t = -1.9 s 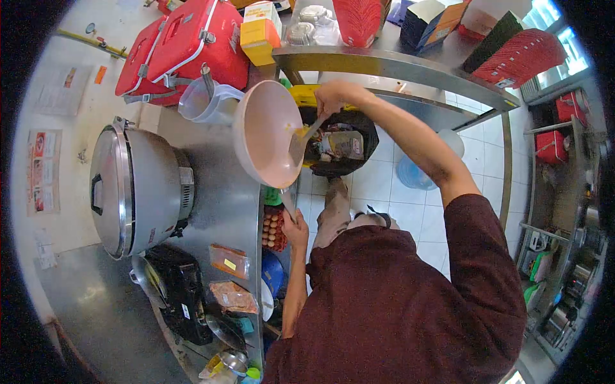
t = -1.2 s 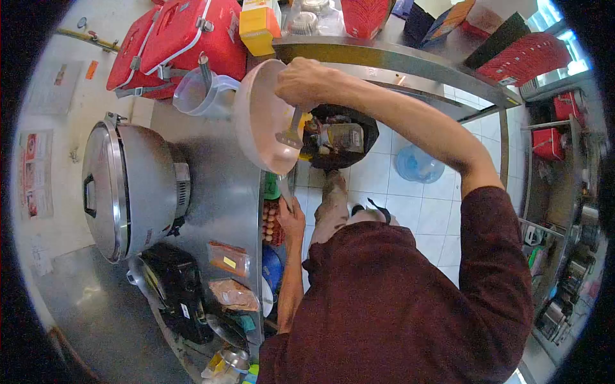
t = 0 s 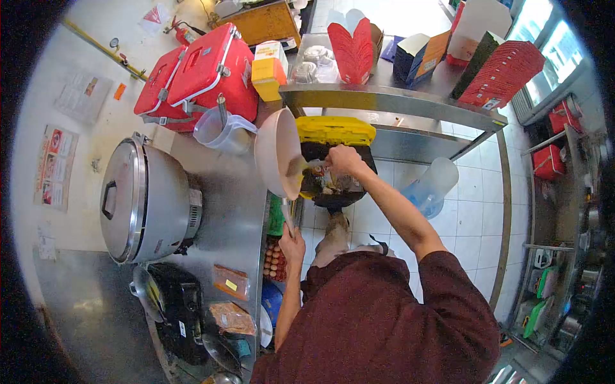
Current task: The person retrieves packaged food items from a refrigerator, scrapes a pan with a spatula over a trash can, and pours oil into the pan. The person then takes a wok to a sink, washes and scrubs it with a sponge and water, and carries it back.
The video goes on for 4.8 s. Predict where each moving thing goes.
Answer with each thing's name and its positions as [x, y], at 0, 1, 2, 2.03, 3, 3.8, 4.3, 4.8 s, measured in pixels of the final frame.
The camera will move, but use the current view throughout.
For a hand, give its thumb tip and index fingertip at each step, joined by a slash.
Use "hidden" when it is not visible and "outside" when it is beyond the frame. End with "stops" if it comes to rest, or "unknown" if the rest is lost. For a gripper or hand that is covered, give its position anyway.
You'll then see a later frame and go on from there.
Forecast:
pink frying pan: [279, 155] [275, 159] [278, 167] [277, 168] [280, 180] [275, 174] [274, 177] [273, 171]
gray slotted spatula: [310, 165] [304, 164] [308, 168] [312, 169] [301, 182] [318, 186] [312, 178] [317, 166]
left hand: [297, 228]/[290, 222] [297, 233]/[292, 227] [300, 237]/[292, 231] [300, 238]/[292, 232] [303, 250]/[294, 244] [297, 250]/[296, 242] [299, 249]/[296, 244] [296, 242]/[285, 233]
right hand: [333, 168]/[332, 162] [317, 146]/[319, 141] [318, 164]/[319, 163] [321, 165]/[323, 164] [321, 189]/[321, 186] [337, 203]/[335, 199] [327, 196]/[333, 206] [326, 186]/[331, 195]

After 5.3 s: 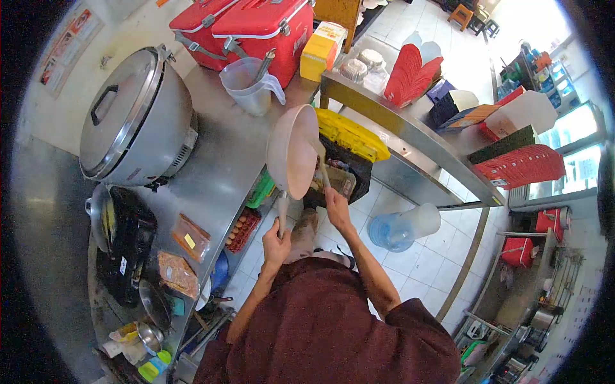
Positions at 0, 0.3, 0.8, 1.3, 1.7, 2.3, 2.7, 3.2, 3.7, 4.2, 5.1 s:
pink frying pan: [292, 153] [295, 150] [298, 147] [295, 148] [284, 148] [205, 225] [134, 280] [97, 291] [100, 272] stops
gray slotted spatula: [322, 165] [333, 167] [318, 170] [336, 167] [346, 165] [351, 206] [298, 232] [99, 283] [102, 279] [102, 276] [110, 283]
left hand: [288, 230]/[280, 217] [289, 232]/[283, 220] [290, 242]/[281, 228] [288, 234]/[281, 221] [280, 236]/[277, 228] [228, 331]/[233, 324] [183, 368]/[191, 361] [120, 336]/[124, 331] [116, 306]/[119, 302] [137, 301]/[141, 305] [136, 300]/[139, 299]
right hand: [328, 187]/[330, 201] [342, 192]/[344, 201] [333, 177]/[335, 173] [312, 157]/[317, 154] [357, 185]/[358, 185] [368, 235]/[347, 243] [302, 254]/[305, 257] [130, 307]/[134, 307] [132, 303]/[137, 302] [130, 299]/[135, 297] [137, 302]/[142, 300]

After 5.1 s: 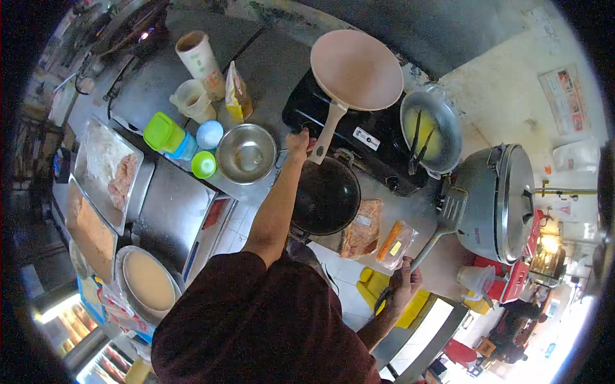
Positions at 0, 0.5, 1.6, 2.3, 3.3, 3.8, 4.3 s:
gray slotted spatula: [441, 228] [400, 177] [358, 100] [334, 57] stops
yellow cooking oil pouch: [237, 96] [237, 96] [237, 96] [237, 96] [371, 64] [372, 130] [370, 120]
left hand: [307, 126]/[309, 132] [316, 134]/[310, 141] [314, 123]/[318, 132] [206, 188]/[209, 181] [322, 102]/[329, 61] [355, 135]/[372, 140] [349, 110]/[371, 116]
right hand: [409, 262]/[403, 259] [391, 227]/[391, 225] [366, 140]/[373, 133] [223, 106]/[240, 96] [409, 14]/[409, 33] [385, 68]/[387, 76] [369, 61]/[382, 73]

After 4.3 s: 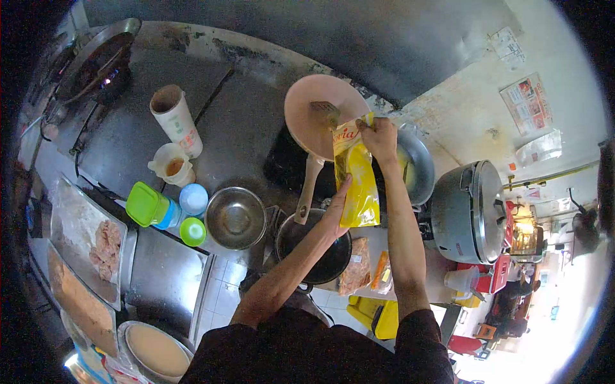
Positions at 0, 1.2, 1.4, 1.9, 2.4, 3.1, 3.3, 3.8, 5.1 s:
yellow cooking oil pouch: [357, 173] [366, 172] [373, 171] [361, 78] [211, 128] [215, 150] stops
black two-handled wok: [313, 247] [313, 247] [313, 247] [313, 247] [313, 247] [313, 247] [313, 247] [313, 247] outside
left hand: [348, 177]/[365, 177] [358, 180]/[369, 178] [357, 182]/[367, 182] [278, 215]/[299, 205] [183, 271]/[197, 257] [250, 260]/[253, 261] [267, 284]/[263, 283] [295, 281]/[300, 282] outside
right hand: [359, 120]/[369, 130] [370, 120]/[376, 128] [391, 119]/[391, 125] [391, 43]/[394, 53] [219, 131]/[221, 124] [292, 231]/[294, 213] [373, 277]/[377, 272] [391, 291]/[405, 283] [323, 315]/[327, 306]

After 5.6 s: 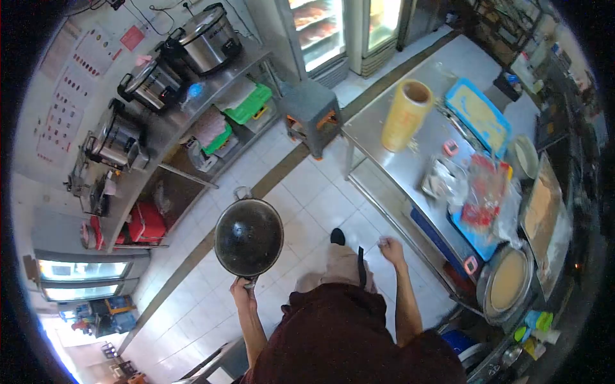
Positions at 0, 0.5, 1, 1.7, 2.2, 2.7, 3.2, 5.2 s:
black two-handled wok: [249, 237] [208, 191] [244, 277] [232, 281] [204, 208] [285, 51] outside [554, 55]
gray plastic stool: [311, 115] [311, 115] [294, 100] [174, 195] [133, 197] hidden hidden hidden
left hand: [247, 281]/[247, 274] [218, 208]/[216, 203] [258, 258]/[262, 259] [229, 269]/[232, 269] [210, 213]/[210, 210] [262, 56]/[261, 57] outside [550, 50]/[549, 50]
right hand: [380, 244]/[383, 239] [323, 99]/[333, 94] [309, 91]/[312, 88] [200, 201]/[208, 193] [313, 102]/[315, 105] [364, 47]/[362, 51] [444, 41]/[442, 43] [549, 89]/[548, 90]

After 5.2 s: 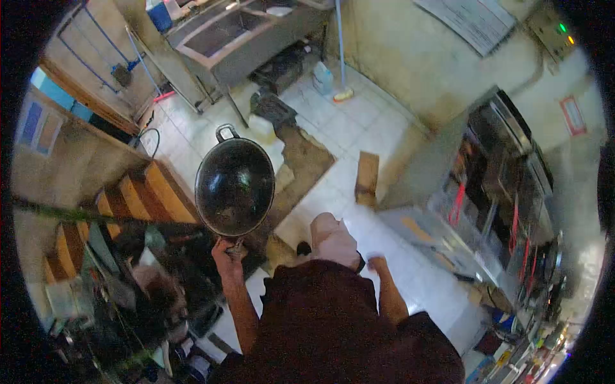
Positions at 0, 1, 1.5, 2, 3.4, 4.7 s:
black two-handled wok: [234, 187] [218, 22] [226, 31] [228, 28] [231, 19] [238, 15]
yellow-green sponge: hidden [281, 15] [286, 28] [284, 24] [224, 24] [233, 21]
left hand: [226, 239]/[226, 237] [221, 28]/[222, 29] [234, 27]/[229, 34] [237, 25]/[232, 32] [235, 24]/[233, 24] [244, 18]/[241, 20]
right hand: [367, 258]/[368, 258] [283, 16]/[284, 17] [283, 30]/[287, 29] [276, 28]/[281, 26] [224, 24]/[218, 22] [232, 22]/[228, 19]

